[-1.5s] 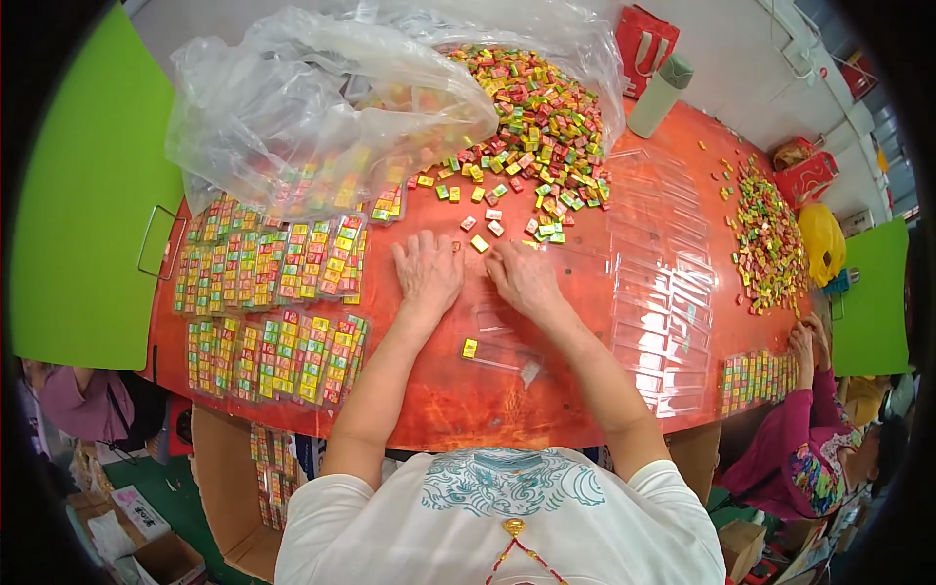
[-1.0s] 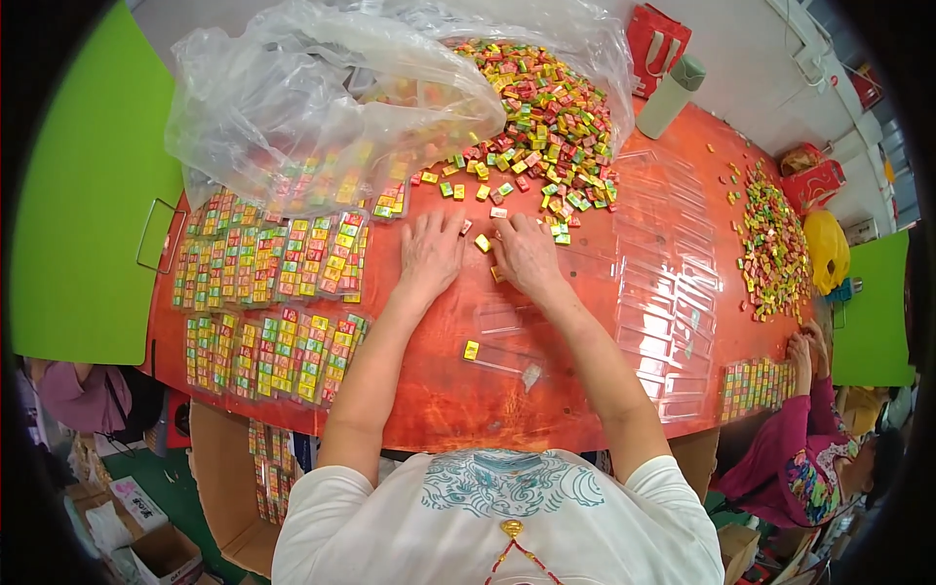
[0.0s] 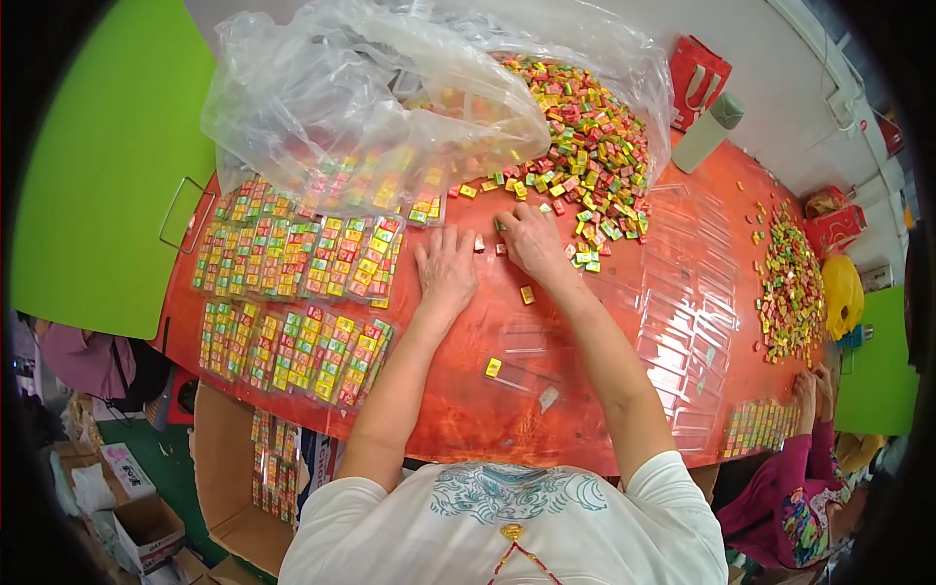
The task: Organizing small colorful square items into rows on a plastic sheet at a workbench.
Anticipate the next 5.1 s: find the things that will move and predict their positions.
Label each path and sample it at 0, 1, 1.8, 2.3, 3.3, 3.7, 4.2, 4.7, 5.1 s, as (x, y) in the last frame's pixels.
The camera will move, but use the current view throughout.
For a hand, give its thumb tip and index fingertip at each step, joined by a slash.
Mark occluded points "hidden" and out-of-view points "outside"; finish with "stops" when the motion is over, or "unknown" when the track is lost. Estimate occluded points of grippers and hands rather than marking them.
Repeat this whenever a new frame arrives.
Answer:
left hand: (470, 255)/(467, 232) (468, 284)/(460, 263) (475, 278)/(468, 253) (493, 276)/(481, 244) (500, 267)/(495, 239) (502, 265)/(491, 237) (501, 264)/(496, 238) (487, 260)/(479, 230) (478, 280)/(469, 243)
right hand: (504, 230)/(505, 226) (491, 258)/(482, 246) (498, 280)/(501, 268) (512, 262)/(524, 258) (540, 217)/(545, 212) (536, 237)/(537, 225) (528, 250)/(521, 239) (539, 330)/(541, 322) (517, 268)/(523, 241)

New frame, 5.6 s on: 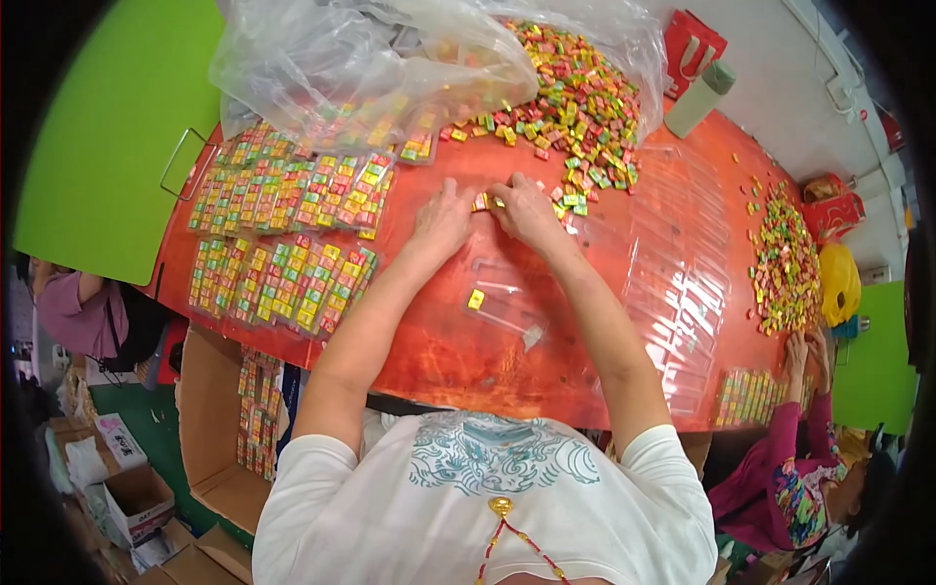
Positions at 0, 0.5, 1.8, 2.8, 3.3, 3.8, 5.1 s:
clear plastic tray: (505, 272) (505, 272) (496, 278) (498, 265) (464, 268) (443, 313) (443, 313)
clear plastic tray: (503, 313) (503, 313) (503, 313) (503, 313) (556, 297) (531, 281) (531, 281)
small yellow block: (475, 300) (475, 300) (475, 300) (475, 300) (531, 285) (509, 263) (509, 263)
row of small colorful blocks: (487, 202) (522, 278) (495, 274) (498, 264) (466, 268) (447, 313) (447, 313)
small yellow block: (514, 232) (514, 232) (514, 232) (514, 232) (514, 232) (514, 232) (488, 238)
left hand: (464, 215)/(468, 196) (500, 276)/(522, 257) (469, 287)/(476, 251) (466, 276)/(477, 247) (443, 287)/(453, 265) (485, 259)/(495, 233) (471, 249)/(483, 227)
right hand: (493, 205)/(492, 192) (535, 286)/(537, 268) (528, 298)/(518, 269) (507, 296)/(505, 271) (557, 310)/(549, 293) (557, 224)/(561, 214) (526, 247)/(536, 240)

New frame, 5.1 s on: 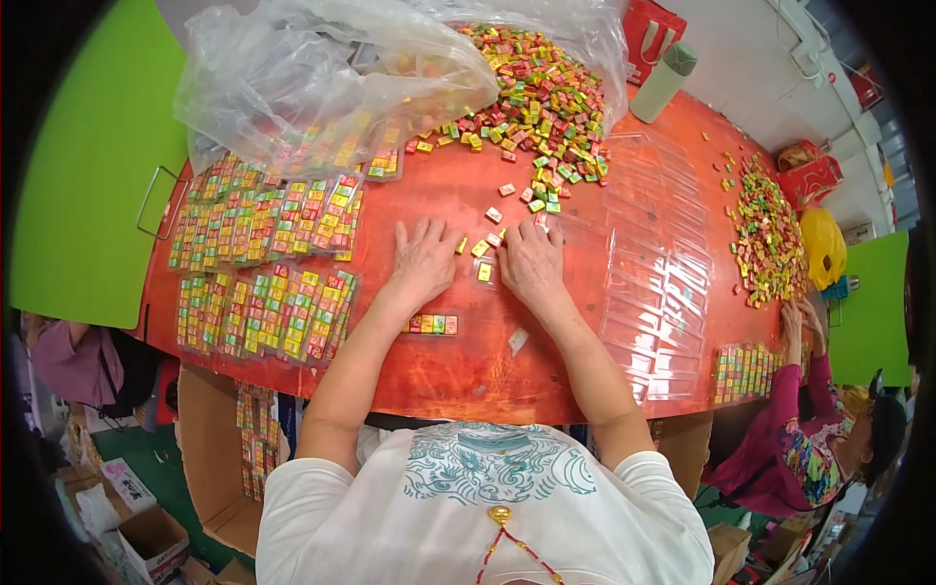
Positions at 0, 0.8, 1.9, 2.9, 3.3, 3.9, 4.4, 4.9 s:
left hand: (446, 258)/(456, 235) (443, 249)/(438, 228) (453, 250)/(450, 228) (473, 247)/(464, 214) stops
right hand: (500, 249)/(510, 241) (462, 234)/(465, 221) (466, 239)/(469, 228) (485, 208)/(488, 200) (485, 226)/(491, 219) (496, 212)/(502, 208) (533, 220)/(540, 215) (534, 219)/(534, 204)

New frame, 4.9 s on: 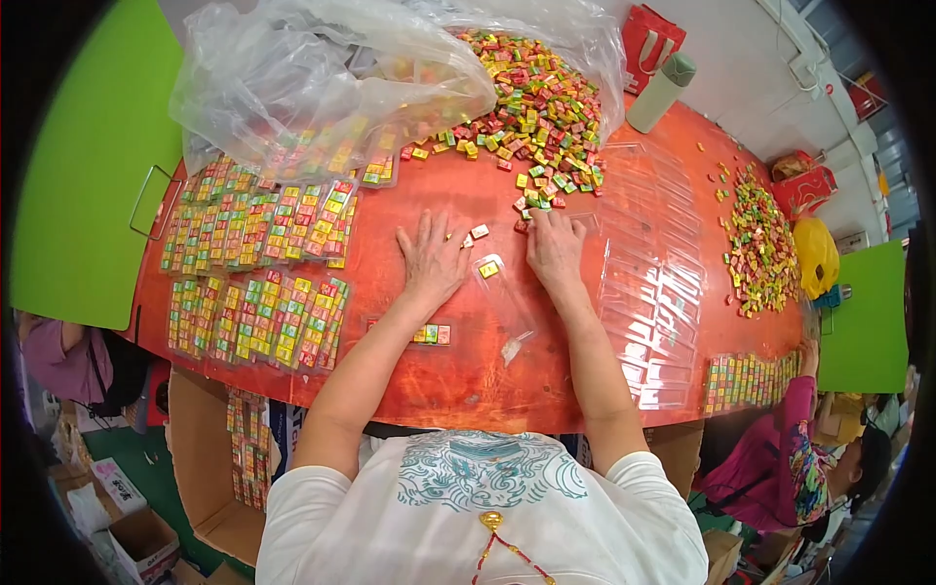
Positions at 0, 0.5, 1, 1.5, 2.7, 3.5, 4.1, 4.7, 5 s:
clear plastic tray: (505, 297) (505, 297) (505, 297) (505, 297) (505, 297) (495, 288) (487, 282) (482, 284) (481, 287)
small yellow block: (488, 269) (488, 269) (488, 269) (488, 269) (488, 269) (469, 285) (457, 296) (491, 282) (491, 282)
row of small colorful blocks: (471, 237) (471, 238) (468, 236) (465, 236) (457, 239) (464, 240) (464, 242) (463, 248) (485, 277)
small red and white block: hidden hidden hidden hidden (488, 229) (495, 239) (501, 249) stops
left hand: (466, 252)/(466, 222) (464, 251)/(466, 222) (466, 249)/(464, 223) (455, 249)/(451, 218) (437, 264)/(431, 230) (441, 255)/(445, 235) (448, 257)/(448, 237) (452, 252)/(450, 241) (481, 287)/(482, 270)
right hand: (530, 228)/(530, 213) (508, 231)/(514, 224) (479, 234)/(487, 227) (496, 234)/(492, 217) (490, 237)/(491, 227) (469, 250)/(473, 234) (472, 296)/(462, 275) (476, 250)/(473, 241) (508, 282)/(498, 267)

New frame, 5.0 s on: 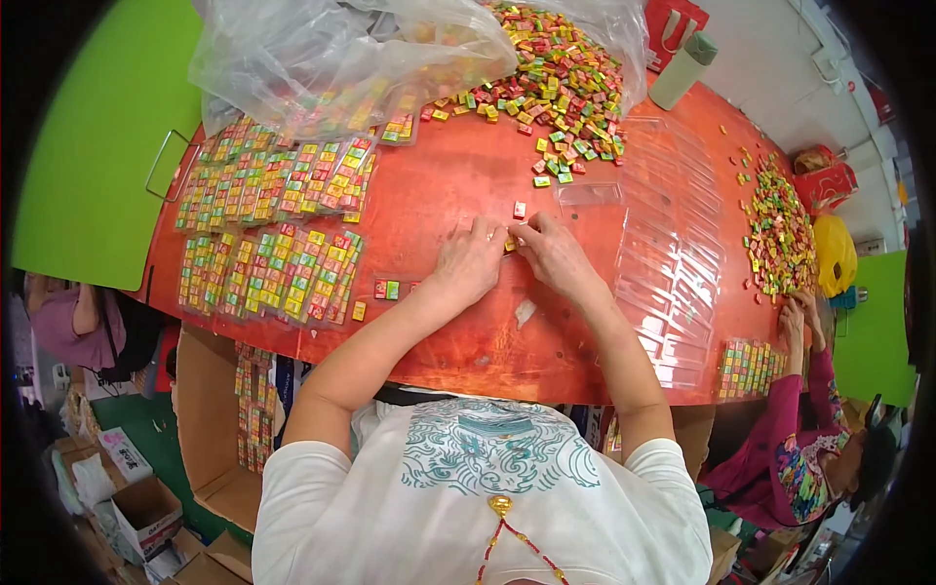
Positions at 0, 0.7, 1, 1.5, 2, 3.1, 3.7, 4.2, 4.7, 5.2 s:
clear plastic tray: (499, 249) (508, 243) (509, 241) (513, 241) (522, 243) (520, 245) (500, 249) (530, 245) (525, 241) (521, 238)
small yellow block: (509, 244) (509, 244) (509, 244) (497, 247) (481, 254) (480, 263) (517, 216) (585, 226) (552, 233) (546, 229)
row of small colorful blocks: (503, 238) (504, 246) (506, 244) (490, 250) hidden (519, 244) (499, 251) (528, 245) (527, 239) (521, 238)
left hand: (498, 248)/(500, 231) (490, 284)/(487, 230) (497, 288)/(491, 228) (478, 277)/(467, 228) (478, 277)/(467, 231) (477, 278)/(467, 231) (472, 280)/(461, 232) (514, 279)/(527, 240) (534, 266)/(540, 232) (531, 259)/(532, 237)
right hand: (526, 244)/(517, 229) (536, 242)/(534, 234) (532, 239)/(534, 231) (507, 274)/(496, 248) (492, 265)/(489, 244) (487, 265)/(486, 253) (522, 224)/(519, 223) (588, 227)/(580, 225) (552, 237)/(560, 230) (541, 234)/(548, 224)

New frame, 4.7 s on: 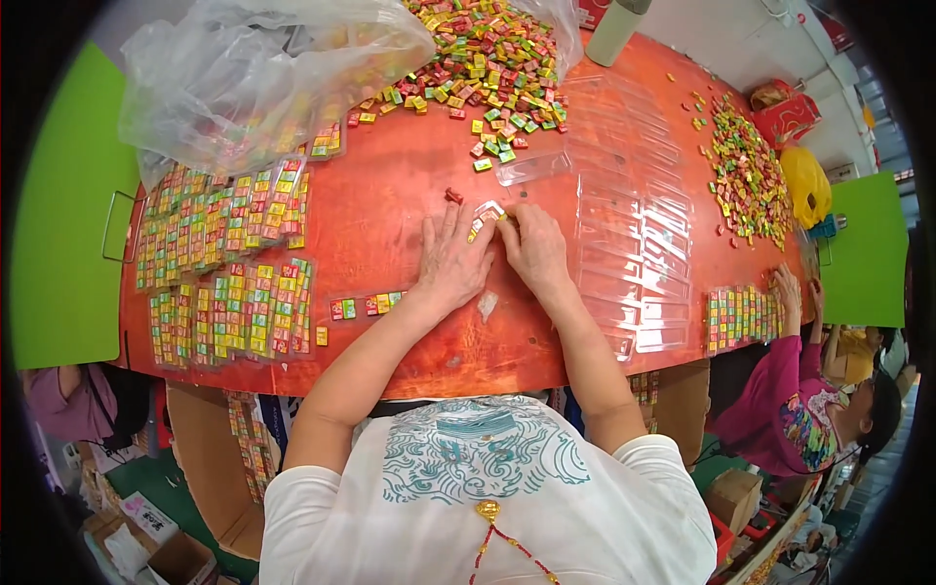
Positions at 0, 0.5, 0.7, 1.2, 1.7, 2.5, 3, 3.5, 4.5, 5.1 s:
clear plastic tray: (475, 230) (471, 227) (473, 229) (463, 236) (475, 235) (431, 335) (432, 340) (432, 343) (413, 357) (429, 331)
small yellow block: (502, 216) (494, 213) (491, 218) (492, 213) (497, 218) (462, 321) (463, 323) hidden hidden (455, 318)
row of small colorful blocks: (477, 227) (471, 227) (472, 228) (460, 238) (477, 231) (428, 336) (432, 340) (434, 342) hidden (427, 331)
small yellow block: (322, 336) (322, 336) (322, 336) (322, 336) (322, 336) (322, 336) (322, 336) (322, 336) (325, 333) (471, 232)
left hand: (490, 253)/(489, 217) (485, 246)/(481, 224) (484, 246)/(482, 225) (455, 207)/(459, 198) (476, 260)/(479, 219) (422, 359)/(431, 323) (417, 359)/(410, 330) (421, 362)/(415, 332) (413, 388)/(417, 363) (403, 360)/(411, 323)
right hand: (502, 220)/(509, 212) (490, 219)/(496, 208) (502, 216)/(506, 208) (502, 215)/(502, 208) (512, 215)/(511, 206) (458, 189)/(463, 175) (382, 298)/(363, 289) (383, 302)/(364, 289) (349, 333)/(337, 316) (488, 260)/(482, 225)

